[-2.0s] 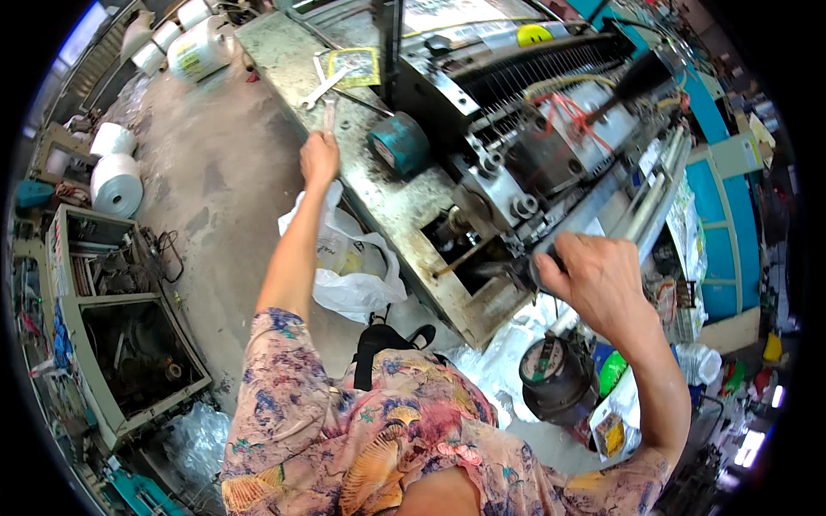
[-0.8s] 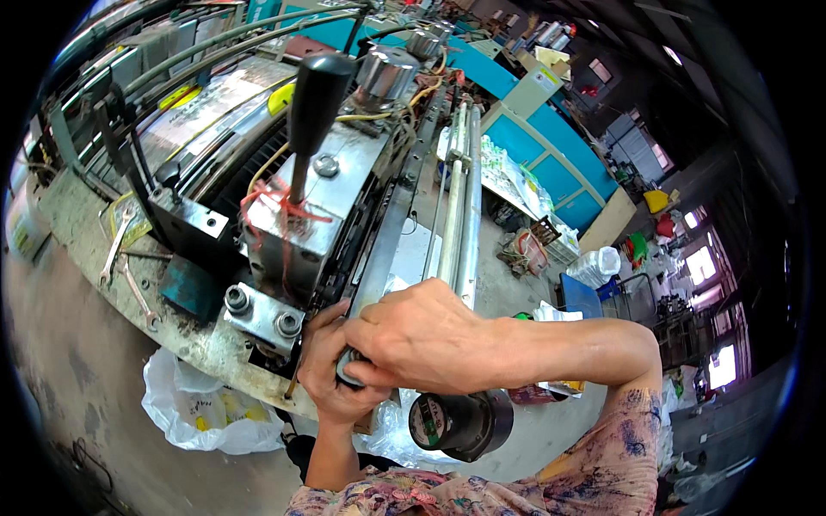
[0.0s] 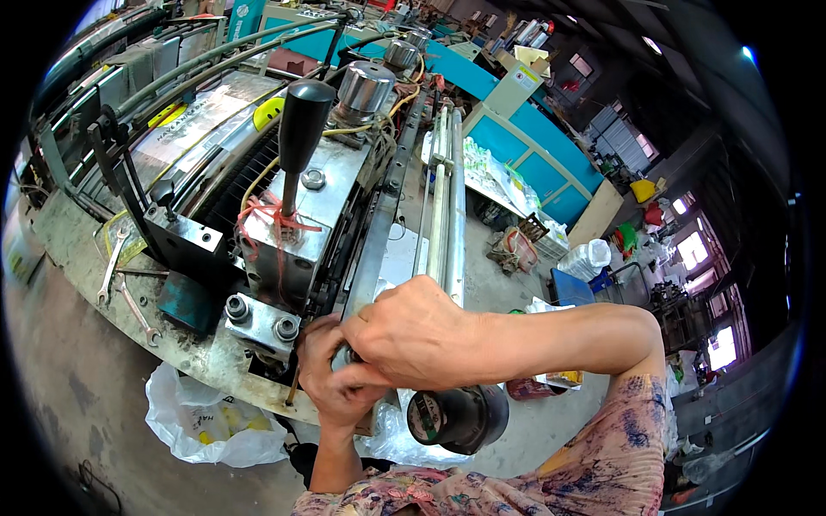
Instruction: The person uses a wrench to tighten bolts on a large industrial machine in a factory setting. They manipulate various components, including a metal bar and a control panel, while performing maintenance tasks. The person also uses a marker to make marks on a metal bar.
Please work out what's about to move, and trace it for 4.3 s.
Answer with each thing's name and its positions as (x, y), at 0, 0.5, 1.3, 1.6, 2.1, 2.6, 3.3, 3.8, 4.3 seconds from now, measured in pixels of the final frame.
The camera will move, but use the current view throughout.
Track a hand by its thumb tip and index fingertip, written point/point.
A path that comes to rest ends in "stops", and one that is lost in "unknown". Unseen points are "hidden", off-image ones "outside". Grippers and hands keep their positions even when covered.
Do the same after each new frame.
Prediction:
right hand: (369, 367)/(381, 339) (374, 365)/(377, 337) (360, 366)/(383, 335) (368, 356)/(379, 329) (370, 358)/(386, 330) (358, 358)/(387, 334) (358, 371)/(379, 336) (364, 362)/(369, 323) (356, 363)/(381, 330)

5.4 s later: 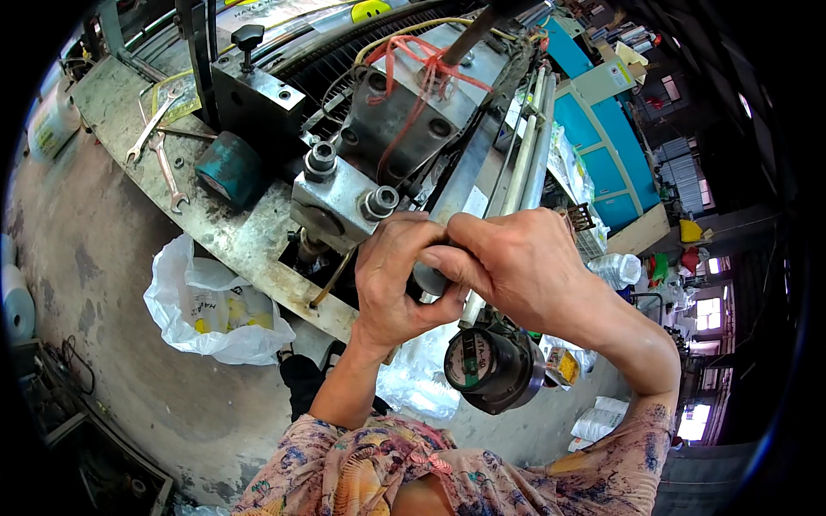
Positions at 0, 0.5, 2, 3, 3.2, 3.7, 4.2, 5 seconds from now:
large L-shaped hex key: (142, 108) (142, 108) (142, 108) (151, 94) (154, 89) (127, 140) (352, 422) (298, 298)
large round metal washer: (430, 276) (427, 263) hidden (155, 163) stops
small steel hex nut: hidden (450, 258) (165, 187) (181, 162) stops
thin brass rod: (333, 279) (333, 279) (333, 279) (333, 279) (333, 279) (333, 279) (333, 279) (345, 248)
left hand: (466, 278)/(444, 232) (466, 281)/(442, 231) (176, 171)/(154, 177) (156, 108)/(144, 110) (158, 94)/(152, 104) (107, 115)/(131, 115) (252, 225)/(257, 223) (312, 234)/(334, 221)
right hand: (434, 268)/(470, 244) (431, 277)/(473, 239) (171, 193)/(170, 178) (151, 215)/(154, 192) (170, 237)/(171, 218) (165, 253)/(180, 223) (307, 361)/(302, 351) (324, 279)/(320, 277)

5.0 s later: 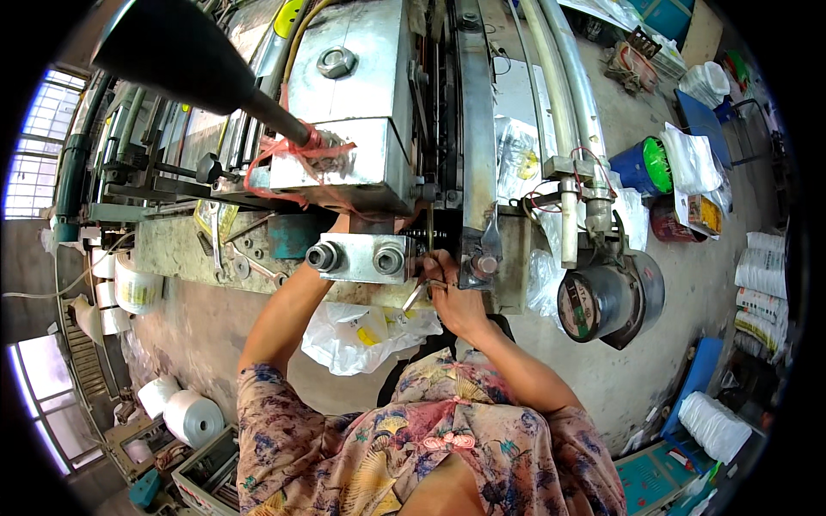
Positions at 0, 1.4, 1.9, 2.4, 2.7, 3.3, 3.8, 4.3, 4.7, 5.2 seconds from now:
large L-shaped hex key: (416, 295) (420, 275) (441, 329) (468, 353) (340, 344) (318, 297) (300, 255) (301, 250) (294, 250) (287, 251)
thin brass rod: (430, 235) (432, 227) (441, 266) (460, 285) stops
left hand: (400, 231)/(412, 207) (410, 228)/(414, 216) (388, 192)/(410, 179) (335, 258)/(334, 248) (352, 359)/(333, 317) (293, 272)/(282, 256) (290, 262)/(291, 245) (293, 242)/(276, 236) (282, 242)/(278, 241) (269, 234)/(254, 229)
right hand: (428, 268)/(426, 266) (426, 261)/(422, 256) (437, 307)/(440, 306) (473, 337)/(464, 332) (392, 358)/(379, 347) (267, 302)/(254, 284) (210, 302)/(203, 269) (225, 345)/(203, 306) (223, 351)/(208, 299) (224, 284)/(191, 308)

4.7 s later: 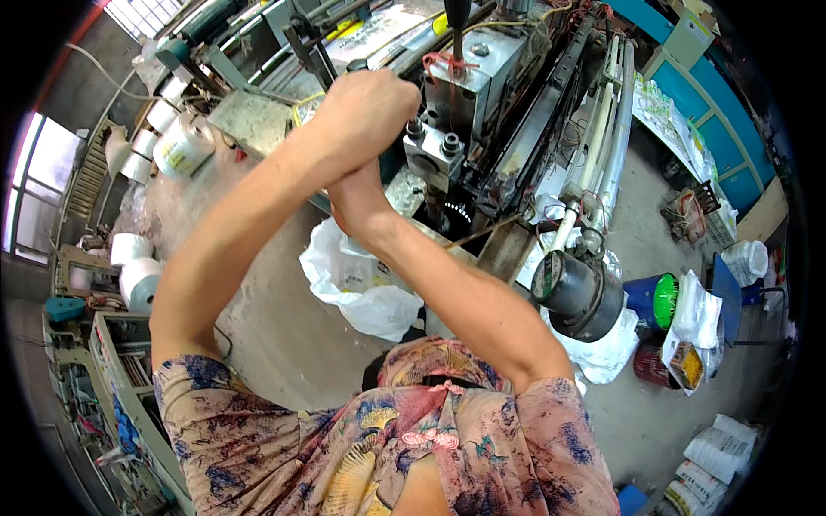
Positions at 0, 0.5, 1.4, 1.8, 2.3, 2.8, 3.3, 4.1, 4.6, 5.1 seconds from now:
large L-shaped hex key: (403, 113) (391, 115) (478, 196) (395, 179) (383, 162) (391, 176) (488, 106) (434, 134) (436, 145) (446, 140)
left hand: (395, 112)/(390, 114) (391, 104)/(380, 101) (439, 121)/(458, 106) (425, 124)/(449, 119) (429, 133)/(452, 126) (437, 134)/(462, 126) (454, 123)/(447, 108) (425, 141)/(410, 118) (421, 149)/(416, 123) (412, 144)/(422, 122)
right hand: (304, 146)/(318, 117) (335, 117)/(301, 115) (472, 221)/(471, 223) (371, 183)/(371, 193) (359, 160)/(348, 177) (378, 164)/(358, 180) (528, 109)/(533, 106) (445, 147)/(471, 138) (450, 149)/(459, 136) (460, 152)/(459, 122)

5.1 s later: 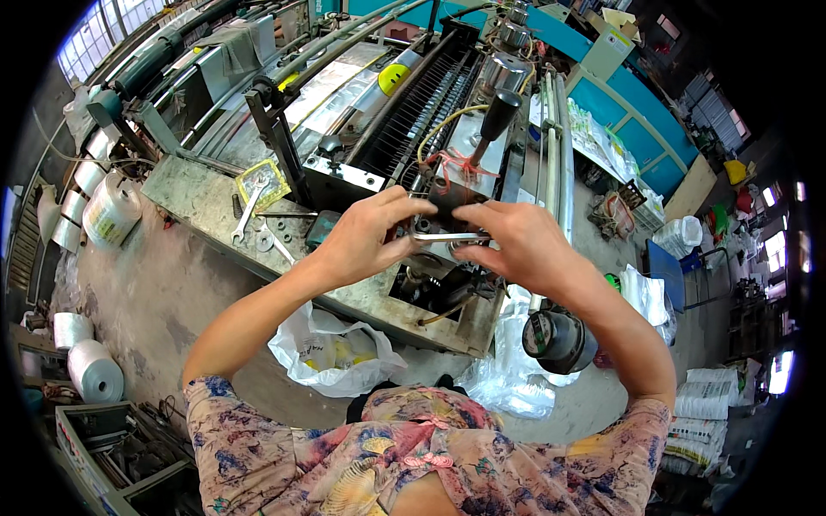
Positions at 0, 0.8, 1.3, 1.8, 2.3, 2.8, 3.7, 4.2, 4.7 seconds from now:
large L-shaped hex key: (449, 237) (410, 250) (411, 246) (642, 214) (590, 214) (574, 168) (551, 116) (590, 155) (624, 196)
left hand: (410, 240)/(421, 218) (404, 233)/(417, 212) (404, 228)/(400, 214) (255, 352)/(245, 349) (419, 394)/(414, 405) (490, 266)/(481, 276) (555, 121)/(556, 126) (587, 169)/(589, 172) (626, 194)/(630, 202)
right hand: (467, 250)/(463, 220) (451, 249)/(460, 236) (480, 247)/(473, 245) (645, 231)/(636, 235) (593, 222)/(589, 230) (599, 201)/(595, 202) (606, 122)/(604, 123) (640, 126)/(642, 124) (641, 126)/(641, 127)

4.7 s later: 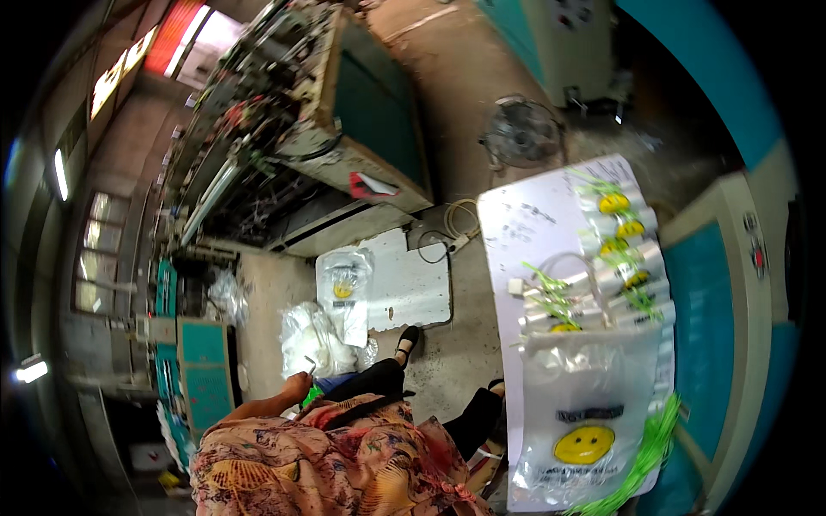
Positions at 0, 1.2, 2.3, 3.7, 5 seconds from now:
large L-shaped hex key: (311, 372) (195, 221) hidden (185, 225) (186, 224)
small white marker: hidden (211, 228) (274, 158) (249, 156) (248, 160)
left hand: (311, 376)/(307, 384) (195, 225)/(193, 222) unknown
right hand: (691, 513)/(691, 514) (276, 240)/(279, 239) (260, 180)/(264, 171) (238, 180)/(233, 179) (238, 180)/(235, 178)

